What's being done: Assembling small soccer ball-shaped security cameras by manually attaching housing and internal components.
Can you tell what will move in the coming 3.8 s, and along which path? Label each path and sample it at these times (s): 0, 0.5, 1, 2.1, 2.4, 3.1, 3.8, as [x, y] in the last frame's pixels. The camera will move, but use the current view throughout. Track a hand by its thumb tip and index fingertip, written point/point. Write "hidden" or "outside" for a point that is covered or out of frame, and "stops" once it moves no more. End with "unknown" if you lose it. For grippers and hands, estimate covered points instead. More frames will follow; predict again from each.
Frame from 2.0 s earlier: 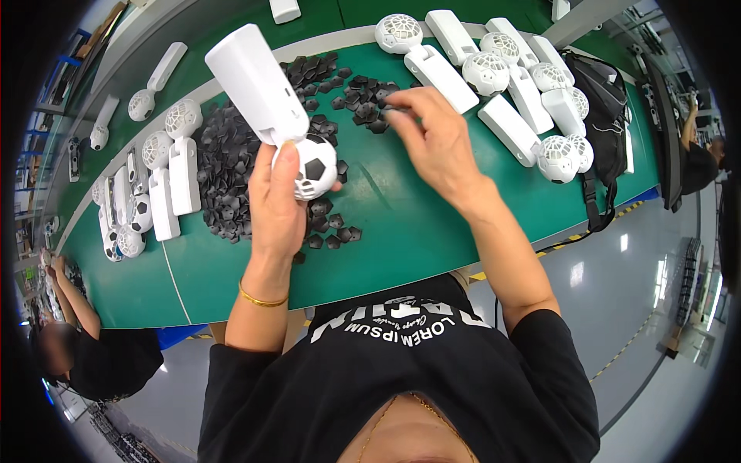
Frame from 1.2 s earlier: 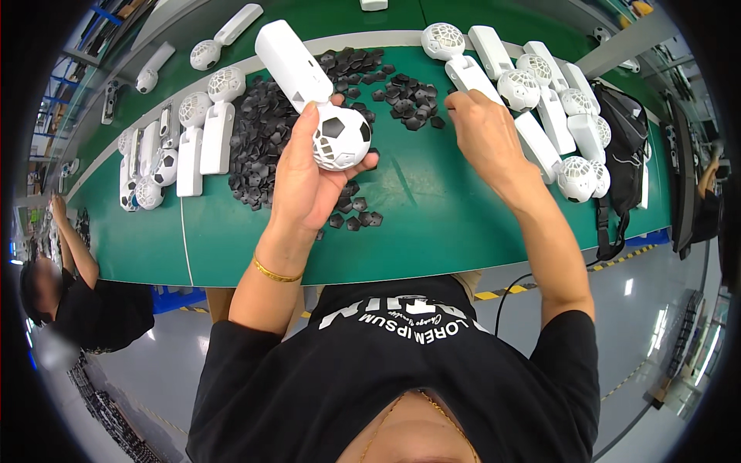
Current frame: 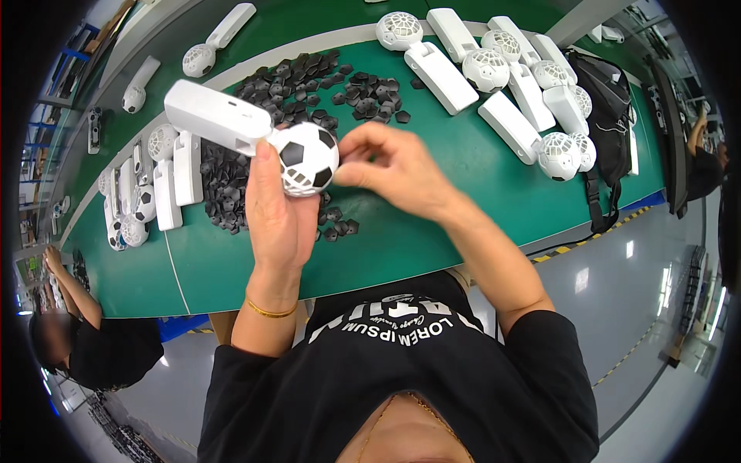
white soccer-ball device with handle: [249, 133] [254, 122] [272, 128] [282, 157] [236, 173] [279, 170] [303, 163]
black pentagon panel: [323, 177] [316, 150] [328, 132] hidden hidden hidden hidden
black pentagon panel: hidden [397, 108] [333, 166] [301, 162] hidden hidden hidden
black pentagon panel: hidden hidden hidden hidden [338, 149] [338, 132] [316, 131]
left hand: [249, 146]/[287, 122] [249, 124]/[295, 110] [261, 117]/[321, 104] [292, 194]/[264, 85] [270, 165]/[230, 116] [306, 156]/[262, 112] [334, 145]/[288, 96]
right hand: [343, 163]/[351, 145] [394, 113]/[408, 105] [338, 171]/[339, 157] [297, 170]/[263, 104] [337, 150]/[344, 136] [344, 137]/[335, 120] [329, 131]/[320, 98]

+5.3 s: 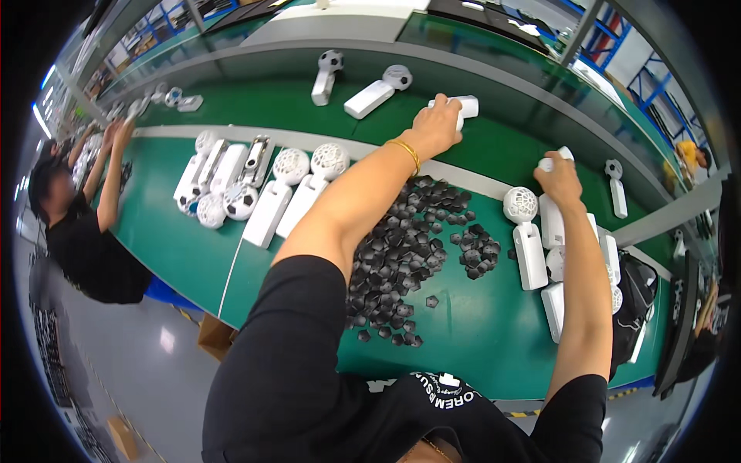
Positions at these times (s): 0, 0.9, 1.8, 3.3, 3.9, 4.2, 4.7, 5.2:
white soccer-ball device with blue spot: [454, 110] [196, 242] [220, 250] stops
white soccer-ball device with handle: [556, 161] [493, 235] [380, 268] [355, 277] [325, 275] [323, 270] [339, 273] [342, 276]
black pentagon panel: hidden hidden [437, 306] [396, 330] [356, 312] [355, 305] [374, 295] [373, 285]
black pentagon panel: hidden hidden hidden hidden hidden [413, 281] [401, 322] [394, 325]
left hand: [453, 135]/[456, 107] [213, 240]/[183, 237] [389, 307]/[395, 268] [376, 312]/[382, 287] [334, 289]/[353, 278] [334, 281]/[353, 272] [346, 277]/[371, 271] [339, 272]/[377, 273]
right hand: [543, 170]/[551, 154] [507, 282]/[520, 226] [437, 317]/[445, 292] [398, 329]/[407, 328] [414, 281]/[417, 271] [417, 280]/[420, 273] [402, 326]/[405, 313] [402, 326]/[402, 319]

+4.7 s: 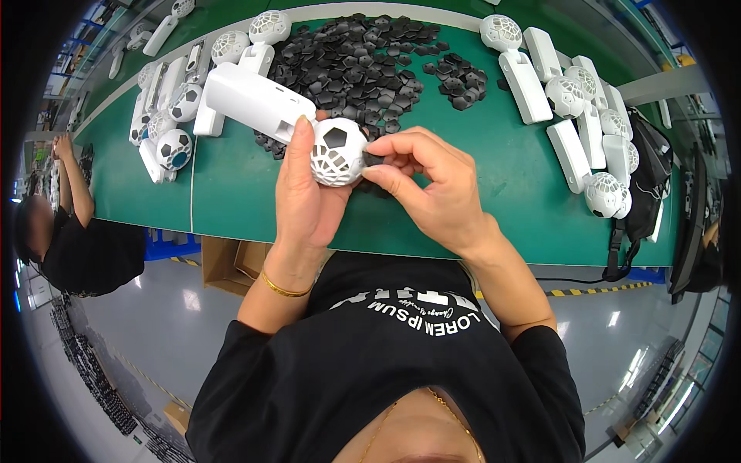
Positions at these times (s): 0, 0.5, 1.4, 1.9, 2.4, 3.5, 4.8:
white soccer-ball device with handle: [287, 122] [289, 123] [274, 153] [270, 139] [295, 121] [335, 99] [339, 152]
black pentagon panel: [335, 138] [329, 125] [312, 164] [301, 146] [311, 107] hidden hidden
black pentagon panel: [372, 159] [360, 160] [340, 187] [331, 170] [344, 127] hidden hidden
black pentagon panel: hidden hidden hidden [391, 122] [383, 161] [398, 96] hidden
left hand: [293, 122]/[327, 113] [284, 118]/[332, 110] [272, 155]/[312, 142] [264, 138]/[311, 128] [282, 108]/[340, 95] [317, 179]/[332, 142] [372, 157]/[317, 89]
right hand: [373, 164]/[373, 145] [370, 158]/[370, 151] [345, 180]/[359, 168] [398, 126]/[396, 114] [387, 170]/[378, 149] [391, 114]/[376, 44] [392, 137]/[381, 122]

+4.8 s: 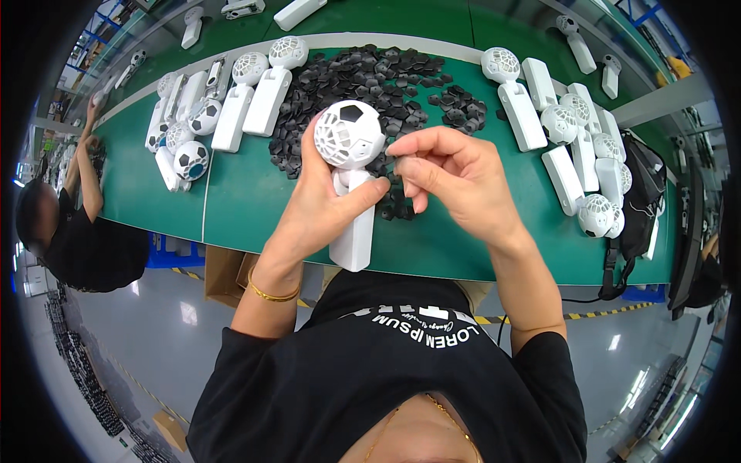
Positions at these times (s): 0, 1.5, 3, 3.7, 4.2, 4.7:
white soccer-ball device with handle: [351, 176] outside hidden hidden hidden hidden
white soccer-ball device with handle: hidden hidden [411, 45] [342, 150] [310, 133] [330, 132]
black pentagon panel: hidden hidden hidden hidden [390, 166] [365, 185]
left hand: [381, 182]/[333, 116] outside [403, 44]/outside [344, 201]/[350, 162] [309, 157]/[330, 137] [336, 162]/[340, 138]
right hand: [401, 165]/[391, 151] [454, 133]/[451, 117] [429, 76]/[437, 36] [422, 133]/[407, 117] [402, 177]/[397, 169] [371, 184]/[370, 173]

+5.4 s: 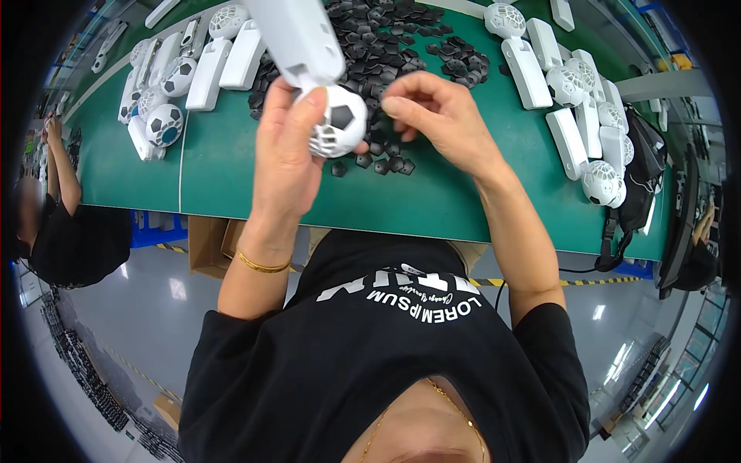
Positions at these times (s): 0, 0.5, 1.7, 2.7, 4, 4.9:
white soccer-ball device with handle: [310, 67] [270, 71] [299, 75] [264, 84] [350, 68] [311, 140]
black pentagon panel: [340, 117] [309, 106] [339, 84] [286, 64] hidden hidden
black pentagon panel: hidden hidden [362, 121] [323, 78] [383, 38] hidden
left hand: [316, 88]/[320, 71] [279, 87]/[291, 77] [304, 76]/[339, 70] [258, 70]/[297, 56] [302, 40]/[386, 35] [347, 124]/[300, 59]
right hand: [383, 112]/[385, 105] [398, 154]/[400, 147] [367, 120]/[376, 109] [397, 104]/[399, 98] [393, 101]/[395, 14] [385, 169]/[387, 159]

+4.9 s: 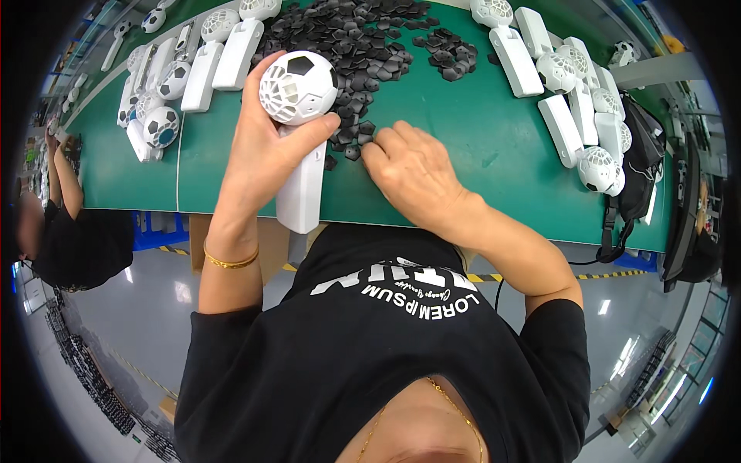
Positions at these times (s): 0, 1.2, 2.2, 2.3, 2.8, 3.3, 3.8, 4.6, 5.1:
white soccer-ball device with handle: [300, 137] [428, 8] outside hidden hidden hidden hidden hidden hidden
white soccer-ball device with handle: hidden hidden outside outside [308, 77] [288, 87] [291, 86] [300, 92] [304, 92]
black pentagon panel: hidden hidden hidden hidden [401, 155] [396, 151] [367, 141] [338, 152] [346, 147]
left hand: [334, 119]/[287, 60] outside outside outside [289, 122]/[318, 91] [294, 112]/[315, 95] [301, 107]/[324, 89] [301, 118]/[323, 97] [306, 117]/[326, 96]
right hand: [376, 163]/[377, 153] outside outside outside [426, 59]/[423, 30] [406, 168]/[402, 157] [382, 136]/[376, 127] [337, 145]/[347, 126] [347, 143]/[358, 138]

